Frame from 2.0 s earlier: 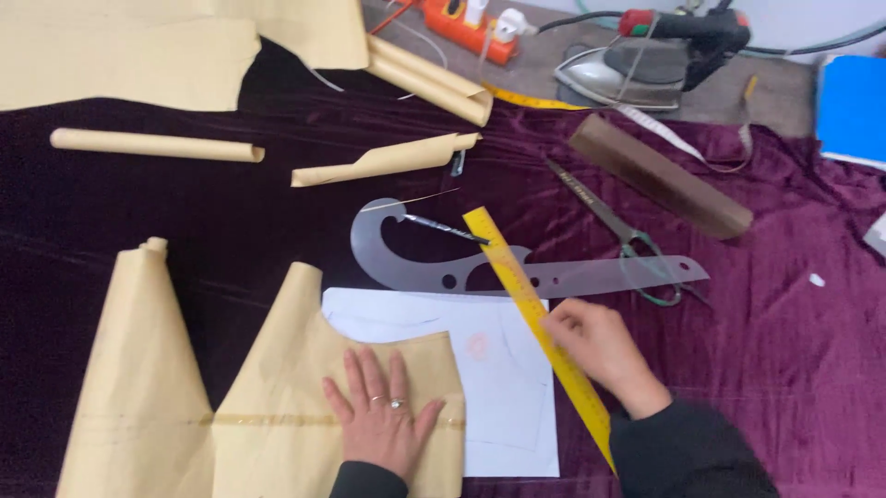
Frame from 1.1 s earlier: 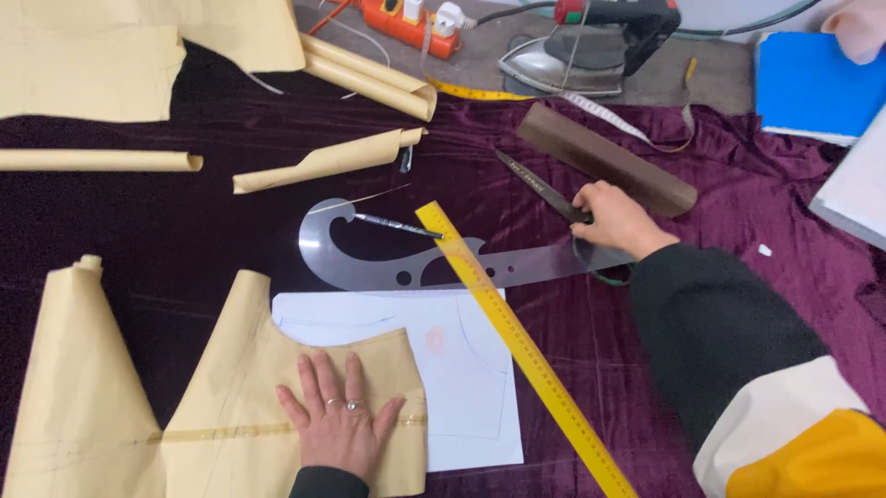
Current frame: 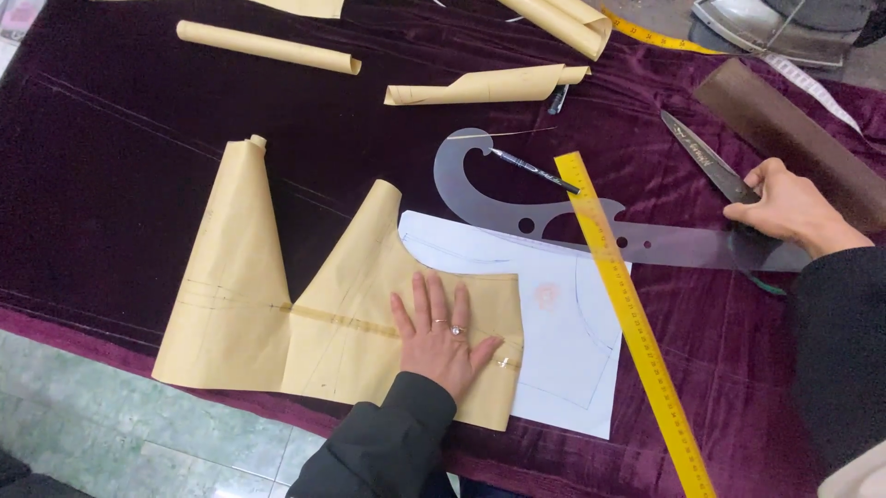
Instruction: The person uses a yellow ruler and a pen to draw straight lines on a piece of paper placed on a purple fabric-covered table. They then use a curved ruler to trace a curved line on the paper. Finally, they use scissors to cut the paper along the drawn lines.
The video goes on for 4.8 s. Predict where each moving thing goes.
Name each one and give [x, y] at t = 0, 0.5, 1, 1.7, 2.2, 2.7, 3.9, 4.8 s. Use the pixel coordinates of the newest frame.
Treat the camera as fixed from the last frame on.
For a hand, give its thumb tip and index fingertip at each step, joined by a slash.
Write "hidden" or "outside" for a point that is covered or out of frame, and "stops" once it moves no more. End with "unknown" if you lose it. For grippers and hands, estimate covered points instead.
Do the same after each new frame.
green-handled scissors: [743, 195] [828, 140] [847, 105] [611, 329] [645, 316] [678, 322] [659, 299] [634, 285]
left hand: [500, 338]/[462, 282] [503, 338]/[464, 280] [504, 341]/[468, 282] [494, 340]/[467, 287] [496, 333]/[477, 286] [501, 334]/[512, 289] [507, 336]/[504, 289] [499, 328]/[490, 292]
right hand: [727, 211]/[752, 189] [817, 165]/[828, 135] [820, 143]/[841, 110] [627, 360]/[562, 320] [638, 340]/[617, 340] [687, 319]/[656, 352] [667, 300]/[635, 328] [652, 307]/[626, 306]

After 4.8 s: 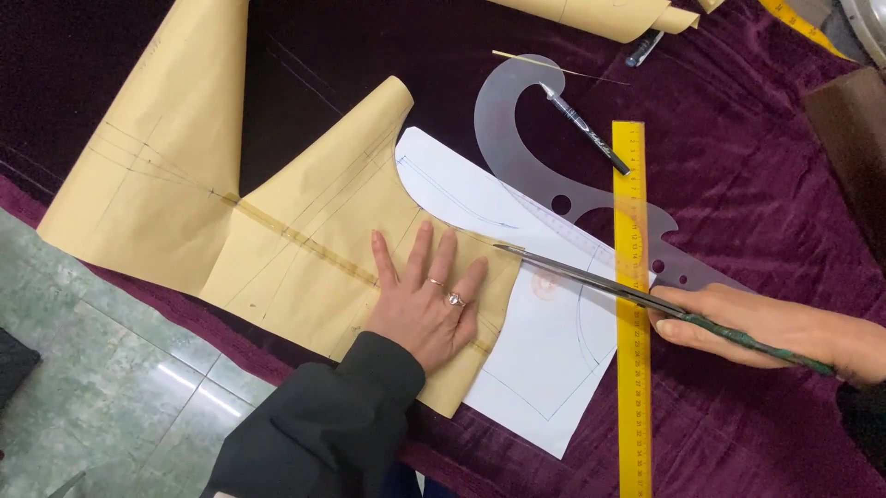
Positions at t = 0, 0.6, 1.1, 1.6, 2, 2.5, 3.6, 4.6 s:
right hand: [660, 333]/[628, 321] [660, 328]/[630, 331] [659, 328]/[624, 319] [660, 327]/[637, 331] [659, 329]/[645, 333] [657, 330]/[649, 338] [647, 327]/[643, 336] [650, 322]/[658, 343]

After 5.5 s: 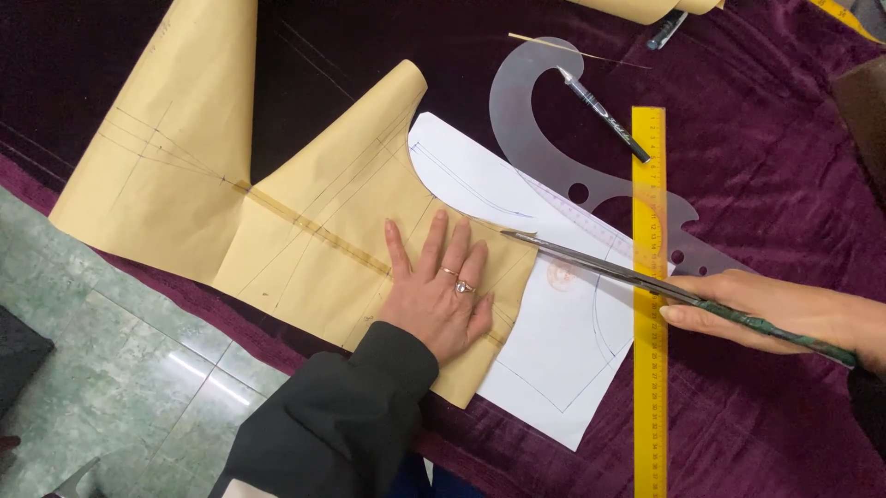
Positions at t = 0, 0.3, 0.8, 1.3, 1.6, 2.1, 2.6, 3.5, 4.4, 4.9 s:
green-handled scissors: [669, 290] [668, 290] [659, 290] [658, 291] [658, 292] [658, 293] [653, 292] [645, 295] [635, 293] [632, 294]
left hand: [493, 294]/[481, 246] [491, 293]/[481, 246] [492, 291]/[481, 248] [493, 292]/[482, 247] [495, 293]/[482, 247] [493, 295]/[476, 249] [494, 293]/[476, 249] [494, 294]/[471, 259] stops
right hand: [665, 316]/[681, 335] [667, 317]/[674, 334] [655, 315]/[672, 330] [651, 319]/[678, 331] [650, 319]/[679, 333] [653, 319]/[670, 335] [648, 318]/[657, 333] [639, 320]/[657, 335] [624, 318]/[648, 333] [622, 318]/[638, 331]

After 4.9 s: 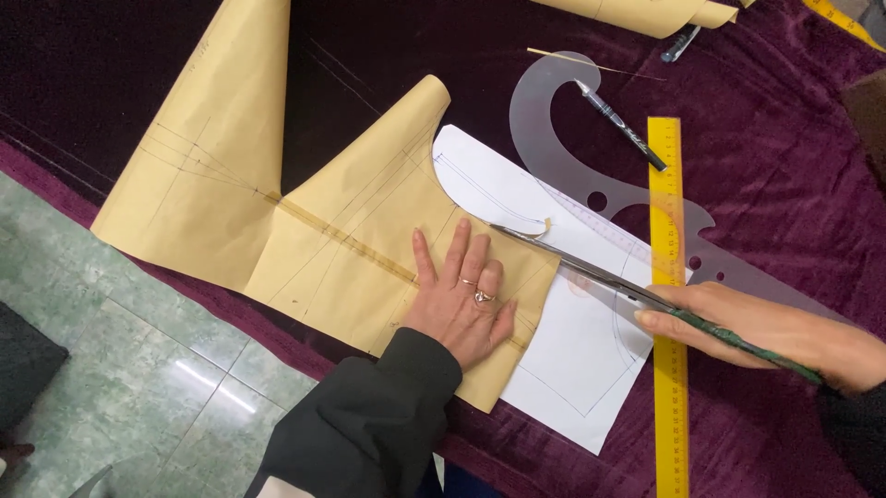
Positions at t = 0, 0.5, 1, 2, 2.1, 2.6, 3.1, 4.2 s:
green-handled scissors: [651, 299] [643, 297] [635, 298] [630, 303] [630, 303] [627, 306] [608, 301] [599, 300]
left hand: [517, 298]/[493, 269] [516, 299]/[492, 269] [517, 298]/[491, 270] [510, 296]/[492, 272] [507, 297]/[490, 272] [484, 283]/[457, 246] stops
right hand: [641, 323]/[657, 336] [634, 322]/[639, 335] [627, 321]/[633, 339] [625, 323]/[654, 341] [624, 323]/[655, 343] [621, 325]/[646, 347] [604, 327]/[640, 348] [591, 327]/[622, 349]

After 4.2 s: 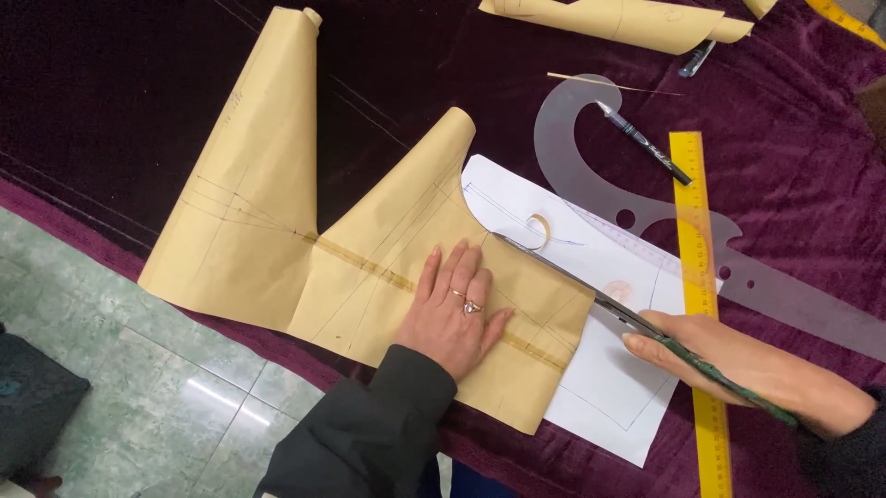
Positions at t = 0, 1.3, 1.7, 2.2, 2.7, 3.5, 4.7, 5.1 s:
green-handled scissors: [644, 326] [855, 106] [802, 119] [834, 118] stops
taped tan paper pattern: [365, 255] [373, 235] [369, 247] [371, 253] [375, 250] [383, 252] stops
left hand: [513, 308]/[487, 275] [498, 303]/[475, 272] [496, 307]/[481, 274] [502, 311]/[487, 280] [505, 310]/[490, 277] [494, 352]/[502, 277] [483, 341]/[514, 280] [446, 306]/[484, 257]
right hand: [626, 343]/[657, 363] [802, 135]/[844, 130] [773, 153]/[812, 132] [755, 138]/[767, 117] [617, 144]/[610, 154] [549, 292]/[566, 256] [554, 334]/[566, 328] [570, 332]/[570, 326]

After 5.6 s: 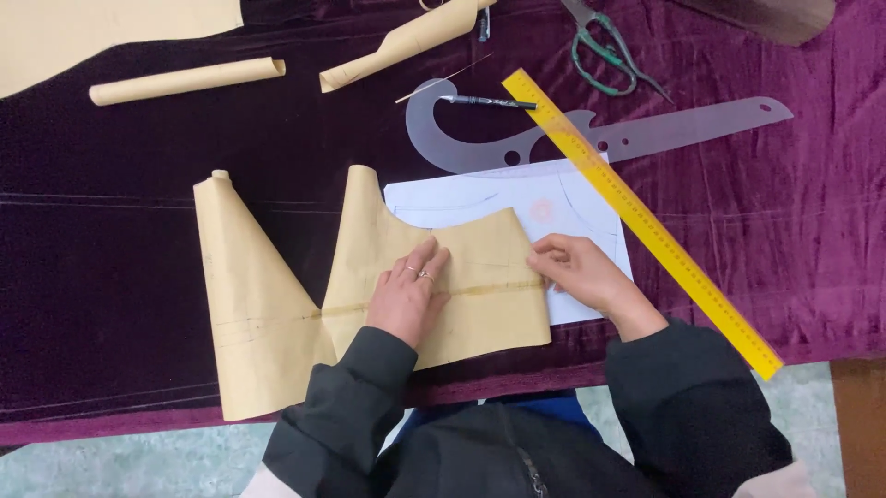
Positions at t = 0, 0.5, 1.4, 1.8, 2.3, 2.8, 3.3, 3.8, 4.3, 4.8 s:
yellow straight ruler: [638, 221] [638, 221] [638, 221] [638, 221] [638, 221] [618, 189] [635, 224] [635, 224] [637, 228] [602, 187]
translucent curved ruler: [573, 141] [573, 141] [573, 141] [573, 141] [573, 141] [573, 141] [561, 136] [556, 123] [565, 111] [565, 111]
left hand: [442, 300]/[443, 254] [444, 304]/[455, 267] [482, 327]/[493, 275] [461, 310]/[474, 268] [456, 313]/[472, 270] [447, 318]/[468, 272] [446, 317]/[469, 274] [452, 317]/[471, 273] stops
right hand: [531, 259]/[529, 254] [526, 265]/[527, 261] [550, 237]/[533, 252] [548, 251]/[542, 264] [536, 253]/[532, 259] [607, 201]/[614, 180] [579, 173]/[565, 168] [576, 147]/[571, 149] [590, 199]/[590, 169] [586, 198]/[591, 162]

